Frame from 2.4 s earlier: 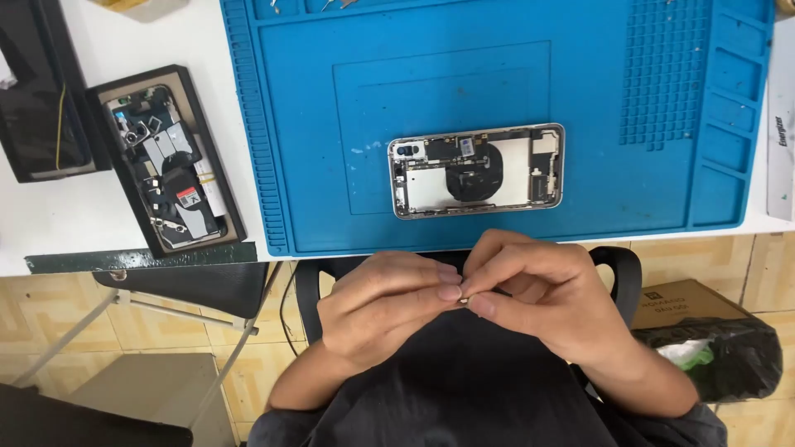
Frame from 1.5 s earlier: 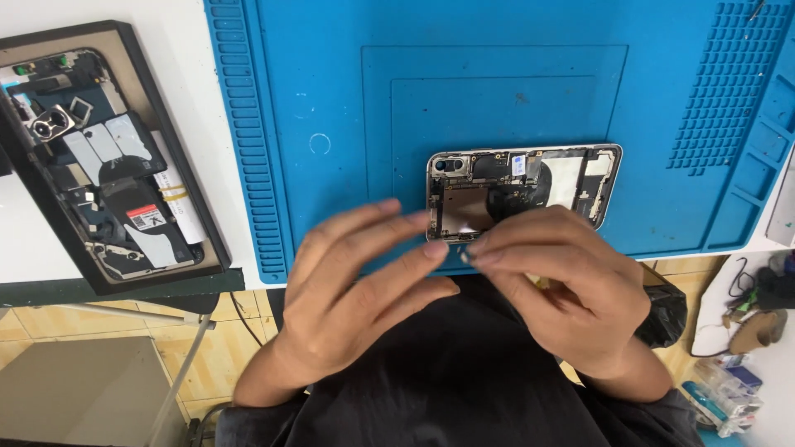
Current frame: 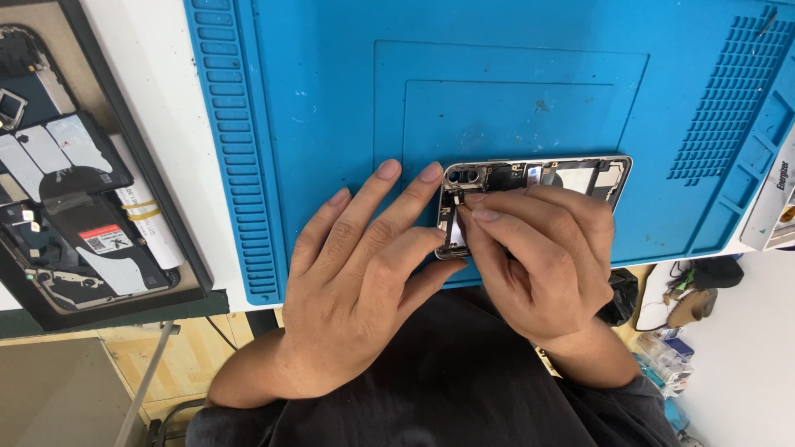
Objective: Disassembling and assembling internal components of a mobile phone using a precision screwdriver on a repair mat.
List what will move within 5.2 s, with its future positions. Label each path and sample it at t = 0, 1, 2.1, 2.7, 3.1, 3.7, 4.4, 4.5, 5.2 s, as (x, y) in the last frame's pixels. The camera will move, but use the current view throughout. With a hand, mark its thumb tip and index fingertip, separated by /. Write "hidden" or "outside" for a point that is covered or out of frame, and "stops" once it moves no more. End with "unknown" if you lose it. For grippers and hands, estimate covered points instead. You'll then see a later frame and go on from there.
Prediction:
open phone chassis: (532, 204) (532, 203) (539, 199) (537, 230) (594, 271) (585, 250) (575, 236) (577, 240) (583, 250)
tiny metal bracket: (462, 204) (465, 199) (484, 190) hidden hidden hidden hidden hidden hidden
left hand: (465, 251)/(430, 237) (468, 251)/(435, 234) (476, 247)/(467, 190) (461, 294)/(487, 249) (511, 326)/(553, 293) (494, 297)/(540, 270) (484, 287)/(511, 248) (482, 289)/(514, 248) (488, 307)/(518, 267)
right hand: (465, 198)/(485, 215) (479, 195)/(489, 206) (482, 194)/(500, 189) outside outside outside outside outside outside

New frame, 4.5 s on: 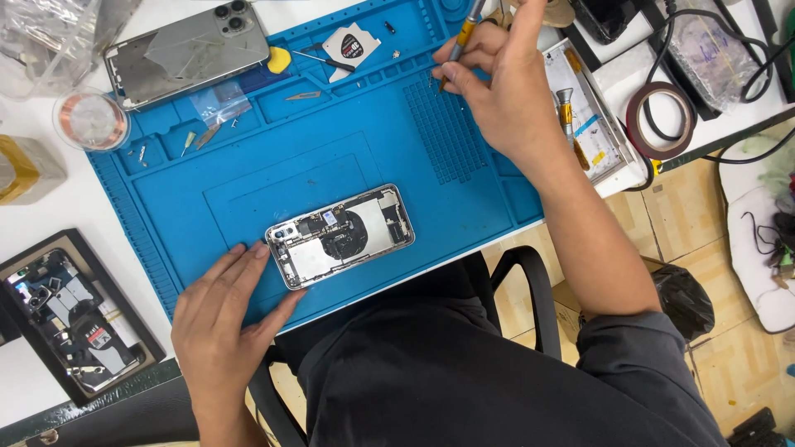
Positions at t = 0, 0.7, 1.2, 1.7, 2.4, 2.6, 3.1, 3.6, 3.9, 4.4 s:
open phone chassis: (340, 237) (339, 241) (347, 240) (335, 231) (313, 217) stops
silver screwdriver with yellow band: (465, 35) (473, 34) (482, 33) (477, 68) (331, 154) (325, 156) (363, 168) (359, 201) (366, 193) (372, 180)
left hand: (300, 292)/(261, 253) (306, 302)/(255, 260) (360, 291)/(361, 208) (335, 243)/(373, 216) (320, 233)/(280, 207) (307, 231)/(276, 214) (307, 243)/(287, 234) stops
right hand: (444, 65)/outside (449, 63)/outside (455, 60)/outside (443, 102)/outside (325, 180)/(339, 101) (319, 181)/(333, 104) (334, 202)/(415, 108) (337, 219)/(393, 170) (341, 216)/(410, 156) (339, 209)/(422, 128)

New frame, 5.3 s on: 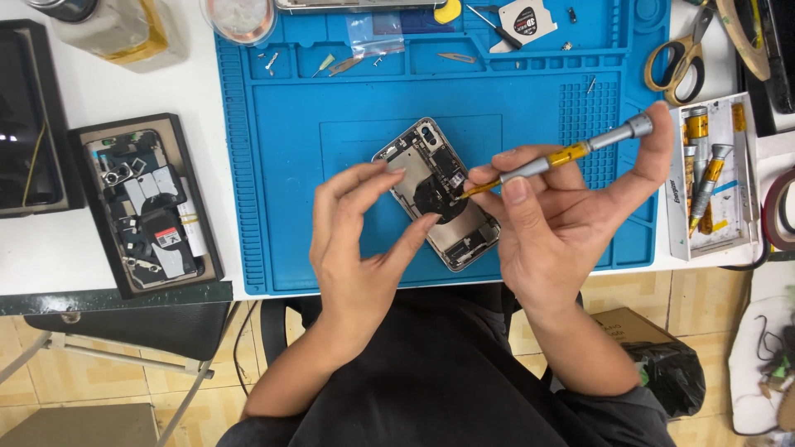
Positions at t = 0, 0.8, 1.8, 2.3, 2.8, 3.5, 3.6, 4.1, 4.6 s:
open phone chassis: (437, 194) (418, 165) (420, 168) (423, 167) (422, 166) stops
silver screwdriver with yellow band: (563, 156) (446, 76) (472, 114) (455, 130) (434, 117) (466, 129) (433, 117) (458, 136) (458, 131)
left hand: (429, 214)/(395, 173) (400, 165)/(390, 125) (393, 165)/(395, 128) (394, 163)/(396, 129) (391, 164)/(396, 133) (393, 164)/(395, 133) (390, 164)/(392, 133) (397, 160)/(391, 132) (388, 162)/(390, 131)
right hand: (514, 177)/(650, 116) (435, 103)/(459, 30) (428, 120)/(427, 123) (419, 135)/(423, 113) (442, 147)/(430, 92) (440, 137)/(441, 124) (444, 139)/(415, 78) (437, 142)/(451, 104) (426, 130)/(437, 123)

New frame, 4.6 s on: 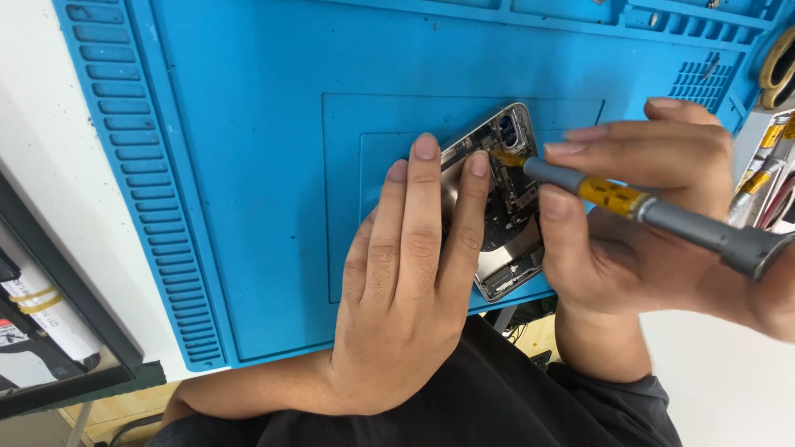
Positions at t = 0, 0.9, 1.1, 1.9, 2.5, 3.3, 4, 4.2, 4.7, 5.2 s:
open phone chassis: (493, 202) (499, 201) (491, 202) (513, 244) (505, 261) (502, 248) (495, 238) (491, 237) (492, 239) (497, 231)
silver screwdriver with yellow band: (630, 204) (628, 211) (606, 197) outside outside hidden hidden hidden hidden hidden
orange patterned screwdriver: hidden hidden hidden hidden hidden (786, 242) outside outside outside outside
left hand: (456, 204)/(473, 157) (470, 206)/(480, 157) (484, 219)/(496, 164) (608, 374)/(676, 320) (537, 407)/(683, 306) (624, 313)/(747, 203) (597, 282)/(716, 196) (593, 279)/(695, 187) (597, 293)/(685, 196) outside
right hand: (559, 181)/(565, 159) (525, 213)/(743, 248) (524, 176)/(535, 152) outside outside (756, 263)/(770, 235) outside outside outside outside

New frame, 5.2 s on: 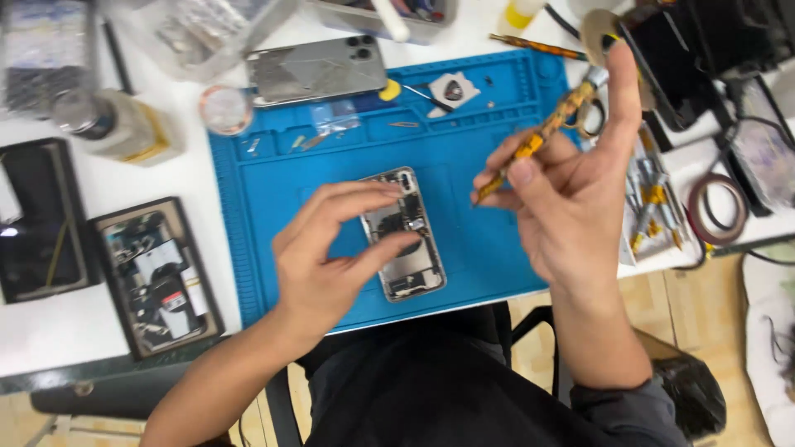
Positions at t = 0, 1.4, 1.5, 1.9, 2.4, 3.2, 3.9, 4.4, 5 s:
orange patterned screwdriver: (543, 133) (512, 240) (513, 252) (512, 251) (454, 160) (438, 156) (424, 170) stops
left hand: (420, 239)/(394, 199) (392, 262)/(382, 241) (394, 262)/(382, 237) (398, 248)/(388, 227) (392, 211)/(407, 196) (392, 206)/(400, 190) (395, 203)/(397, 190) stops
right hand: (517, 160)/(622, 59) (459, 243)/(604, 237) (456, 258)/(458, 242) (456, 249)/(446, 236) (439, 170)/(466, 147) (425, 169)/(444, 146) (416, 181)/(434, 160) (426, 176)/(429, 164) (423, 180)/(433, 165)

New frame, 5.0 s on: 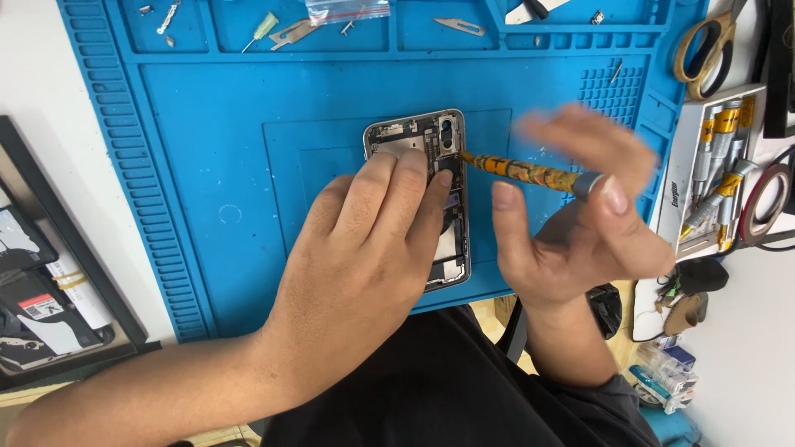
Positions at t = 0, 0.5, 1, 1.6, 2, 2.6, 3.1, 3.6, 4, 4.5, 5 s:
open phone chassis: (419, 201) (425, 215) (423, 225) (423, 225) (423, 232) (419, 218) (419, 218) (419, 218) (419, 218) (419, 218) (416, 211)
orange patterned screwdriver: (532, 174) (534, 193) (498, 177) (688, 171) outside outside (679, 324) (685, 327) (684, 333) (693, 305) (557, 214)
left hand: (438, 197)/(429, 170) (460, 213)/(484, 185) (460, 227)/(473, 217) (460, 242)/(481, 217) (472, 262)/(490, 252) (518, 308)/(538, 292) outside (535, 446)/outside (530, 427)/(546, 428) (519, 357)/(531, 311) (431, 200)/(439, 184)
right hand: (506, 178)/(592, 202) (512, 190)/(586, 209) (481, 168)/(543, 175) (603, 171)/outside (700, 166)/outside (713, 177)/outside (610, 372)/outside (611, 378)/outside (594, 341)/outside (612, 305)/outside (487, 192)/(622, 239)

